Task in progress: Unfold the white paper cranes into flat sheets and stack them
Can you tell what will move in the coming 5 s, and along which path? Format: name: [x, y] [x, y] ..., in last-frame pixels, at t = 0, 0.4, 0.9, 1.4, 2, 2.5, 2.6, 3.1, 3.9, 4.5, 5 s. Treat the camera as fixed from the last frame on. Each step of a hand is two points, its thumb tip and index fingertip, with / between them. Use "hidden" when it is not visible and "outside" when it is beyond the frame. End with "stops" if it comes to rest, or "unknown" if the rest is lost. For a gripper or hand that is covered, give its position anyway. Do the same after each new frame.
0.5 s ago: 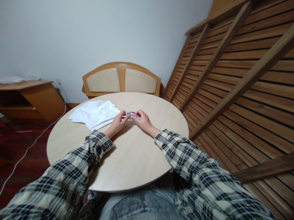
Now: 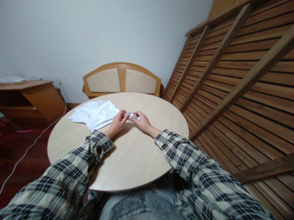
white paper crane: [131, 116] [132, 120] [131, 119] [132, 118] [133, 119] [132, 118] [132, 118] [132, 118] [129, 122] [128, 122] [131, 122]

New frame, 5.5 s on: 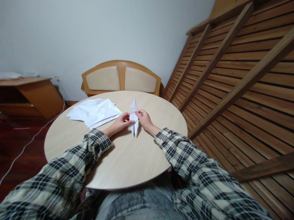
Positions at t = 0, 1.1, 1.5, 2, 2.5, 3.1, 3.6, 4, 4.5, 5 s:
white paper crane: [134, 117] [131, 116] [128, 114] [128, 115] [128, 118] [131, 115] [131, 114] [131, 113] [131, 113] [131, 115]
left hand: [134, 122]/[133, 118] [130, 116]/[129, 118] [128, 113]/[127, 115] [128, 113]/[128, 115] [129, 113]/[129, 117] [133, 118]/[130, 118] [131, 115]/[129, 116] [131, 115]/[128, 116] [130, 114]/[127, 116] [130, 114]/[128, 112]
right hand: [134, 112]/[136, 114] [133, 111]/[132, 116] [129, 118]/[130, 118] [129, 117]/[132, 119] [132, 115]/[132, 118] [131, 116]/[134, 117] [130, 116]/[132, 113] [130, 115]/[132, 115] [131, 114]/[134, 116] [132, 113]/[134, 115]

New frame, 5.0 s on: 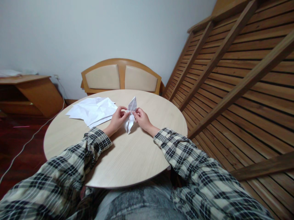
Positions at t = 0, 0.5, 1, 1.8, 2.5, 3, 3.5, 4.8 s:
white paper crane: [131, 114] [133, 113] [132, 112] [131, 112] [130, 111] [128, 111] [120, 110] [132, 112]
left hand: [130, 113]/[128, 111] [133, 117]/[133, 117] [132, 116]/[131, 116] [131, 116]/[130, 112] [126, 111]/[126, 111] [122, 111]/[122, 114] [124, 110]/[124, 116] [132, 117]/[126, 108]
right hand: [132, 112]/[134, 114] [134, 110]/[136, 112] [135, 110]/[139, 106] [134, 114]/[135, 110] [133, 113]/[134, 116] [131, 114]/[132, 119] [129, 116]/[129, 116] [134, 111]/[137, 115]

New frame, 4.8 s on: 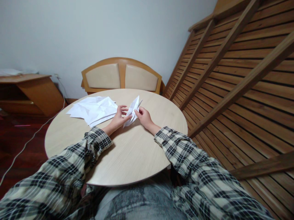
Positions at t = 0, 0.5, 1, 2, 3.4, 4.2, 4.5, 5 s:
white paper crane: [133, 112] [132, 112] [129, 112] [129, 112] [126, 110] [131, 105] [129, 105] [125, 107]
left hand: [132, 116]/[127, 108] [127, 111]/[127, 113] [125, 110]/[124, 114] [125, 109]/[124, 114] [122, 109]/[123, 112] [129, 112]/[128, 113] [127, 111]/[123, 114] [122, 107]/[121, 109]
right hand: [134, 110]/[138, 114] [134, 111]/[136, 115] [134, 113]/[135, 109] [131, 114]/[135, 114] [127, 119]/[130, 108] [132, 114]/[133, 115] [133, 113]/[135, 116] [133, 112]/[135, 117]

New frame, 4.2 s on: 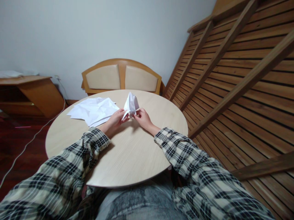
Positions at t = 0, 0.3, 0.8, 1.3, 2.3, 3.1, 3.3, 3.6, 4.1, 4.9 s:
white paper crane: [130, 106] [129, 105] [125, 108] [124, 106] [128, 112] [131, 113] [132, 115] [135, 110] [138, 108] [139, 106]
left hand: [129, 112]/[128, 113] [127, 112]/[123, 114] [122, 107]/[121, 109] [116, 104]/[117, 105] [121, 107]/[122, 110] [113, 101]/[112, 97] [128, 123]/[129, 117] [127, 119]/[132, 118] [126, 115]/[127, 119] [127, 113]/[123, 116]
right hand: [132, 115]/[133, 115] [133, 114]/[135, 116] [133, 112]/[135, 118] [134, 112]/[133, 116] [134, 114]/[137, 104] [138, 110]/[140, 115] [138, 110]/[139, 115] [144, 105]/[143, 110] [149, 104]/[147, 109] [152, 100]/[152, 105]

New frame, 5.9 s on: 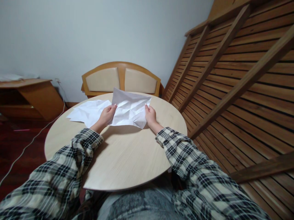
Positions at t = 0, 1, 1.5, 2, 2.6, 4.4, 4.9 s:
white paper crane: [130, 109] [123, 106] [121, 105] [93, 100] [98, 111] stops
left hand: [116, 105]/[116, 111] [109, 107]/[111, 113] [108, 106]/[110, 111] [78, 107]/[75, 104] [94, 107]/[91, 101] [135, 118]/[141, 113] [134, 125]/[132, 119]
right hand: [145, 105]/[145, 110] [133, 117]/[134, 119] [134, 112]/[134, 115] [142, 108]/[135, 115] [142, 108]/[135, 115] unknown

